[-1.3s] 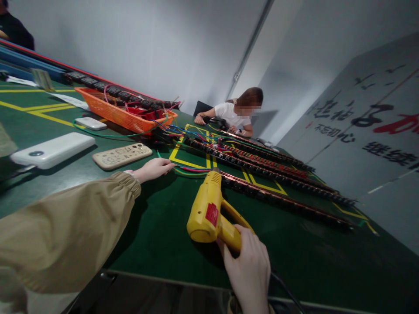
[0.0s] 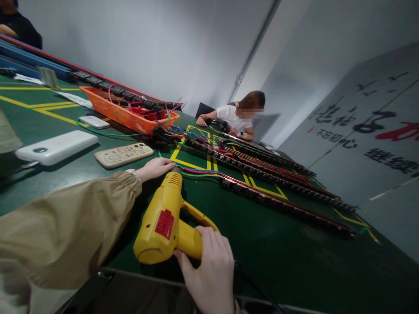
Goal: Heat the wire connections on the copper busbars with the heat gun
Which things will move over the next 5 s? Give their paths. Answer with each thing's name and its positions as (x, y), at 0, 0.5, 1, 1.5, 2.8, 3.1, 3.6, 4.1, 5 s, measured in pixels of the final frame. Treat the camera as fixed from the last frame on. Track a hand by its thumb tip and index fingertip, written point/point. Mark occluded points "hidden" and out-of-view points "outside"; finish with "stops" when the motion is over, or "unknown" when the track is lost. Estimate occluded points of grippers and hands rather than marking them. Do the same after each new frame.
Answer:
yellow heat gun: (165, 222) (169, 222) (197, 222) (210, 215) (181, 223) (175, 221) (162, 217) (174, 224) (209, 215)
right hand: (179, 248)/(195, 233) (188, 250)/(200, 234) (213, 249)/(224, 236) (221, 243)/(235, 234) (199, 252)/(207, 235) (193, 249)/(198, 231) (176, 247)/(185, 227) (191, 253)/(196, 231) (219, 242)/(228, 227)

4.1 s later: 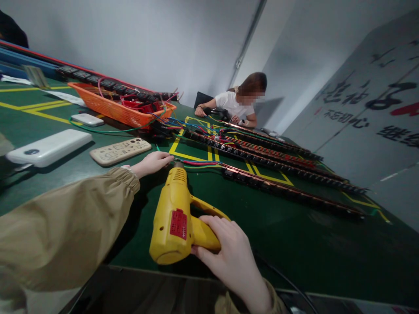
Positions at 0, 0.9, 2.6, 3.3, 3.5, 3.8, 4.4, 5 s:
yellow heat gun: (175, 218) (212, 207) (165, 226) (197, 224) (205, 220) (214, 211) (216, 210) (202, 214)
right hand: (195, 246)/(199, 224) (223, 233)/(232, 217) (180, 262)/(193, 224) (222, 252)/(225, 236) (225, 248)/(231, 233) (228, 239)/(239, 228) (227, 238)/(240, 228) (215, 242)/(228, 232)

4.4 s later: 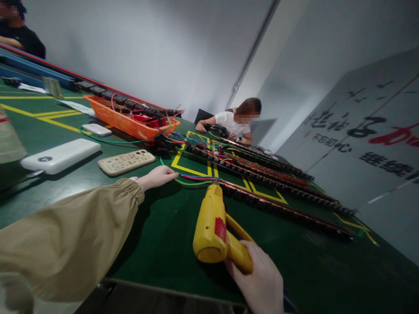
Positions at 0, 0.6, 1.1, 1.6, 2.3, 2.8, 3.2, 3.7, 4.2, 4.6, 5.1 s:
yellow heat gun: (215, 225) (202, 228) (185, 234) (169, 228) (180, 233) (199, 231) (208, 224) (210, 224) (197, 231) (173, 237) (165, 234)
right hand: (226, 255)/(238, 245) (213, 258)/(226, 249) (201, 262)/(212, 249) (186, 257)/(198, 243) (197, 264)/(210, 245) (217, 261)/(227, 247) (221, 252)/(235, 243) (222, 253)/(235, 244) (211, 262)/(224, 248) (192, 267)/(206, 251) (181, 265)/(199, 246)

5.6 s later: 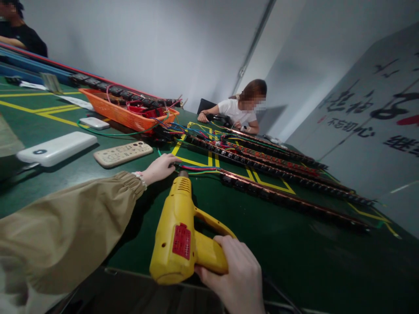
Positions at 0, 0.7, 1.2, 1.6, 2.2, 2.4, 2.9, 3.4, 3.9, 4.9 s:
yellow heat gun: (178, 233) (181, 232) (181, 232) (182, 226) (181, 227) (182, 226) (186, 227) (199, 220) (202, 215) (176, 227)
left hand: (174, 167)/(181, 164) (180, 170)/(179, 167) (181, 164)/(182, 164) (182, 168)/(185, 169) (184, 174)/(183, 174) (184, 172)/(183, 173) (183, 171)/(183, 173) (184, 170)/(182, 173) (183, 169)/(180, 171) (185, 167)/(175, 174)
right hand: (196, 263)/(213, 244) (202, 261)/(214, 243) (198, 264)/(215, 244) (197, 258)/(215, 239) (199, 258)/(213, 240) (207, 262)/(212, 240) (207, 261)/(215, 241) (213, 250)/(227, 234) (213, 246)/(230, 224) (190, 255)/(204, 237)

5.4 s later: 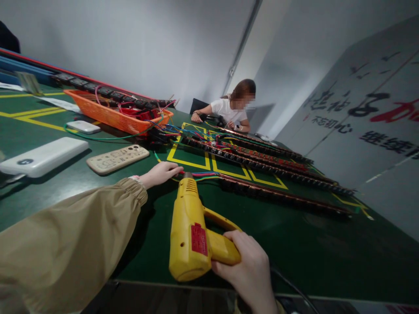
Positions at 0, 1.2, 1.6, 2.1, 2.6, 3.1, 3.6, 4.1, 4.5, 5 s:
yellow heat gun: (192, 230) (200, 219) (184, 221) (198, 223) (212, 220) (193, 221) (174, 221) (179, 222) (203, 220) (211, 220)
right hand: (215, 256)/(223, 242) (184, 263)/(214, 203) (167, 266)/(198, 201) (187, 266)/(211, 206) (201, 254)/(225, 207) (176, 260)/(209, 206) (157, 266)/(190, 203) (164, 267)/(194, 206) (192, 257)/(218, 208) (207, 253)/(229, 215)

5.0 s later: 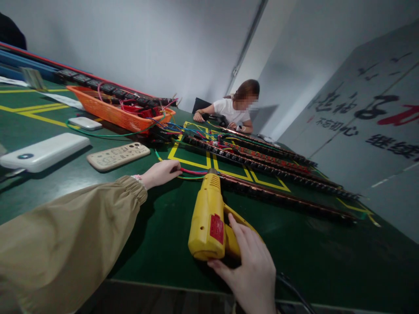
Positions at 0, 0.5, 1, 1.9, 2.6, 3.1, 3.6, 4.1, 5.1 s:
yellow heat gun: (211, 221) (211, 220) (181, 223) (204, 223) (212, 220) (186, 224) (179, 224) (214, 222) (185, 226)
right hand: (206, 255)/(230, 216) (228, 252)/(241, 236) (203, 249)/(214, 235) (225, 251)/(235, 229) (228, 250)/(240, 234) (206, 253)/(217, 235) (201, 251)/(212, 232) (233, 250)/(242, 232) (206, 254)/(237, 220)

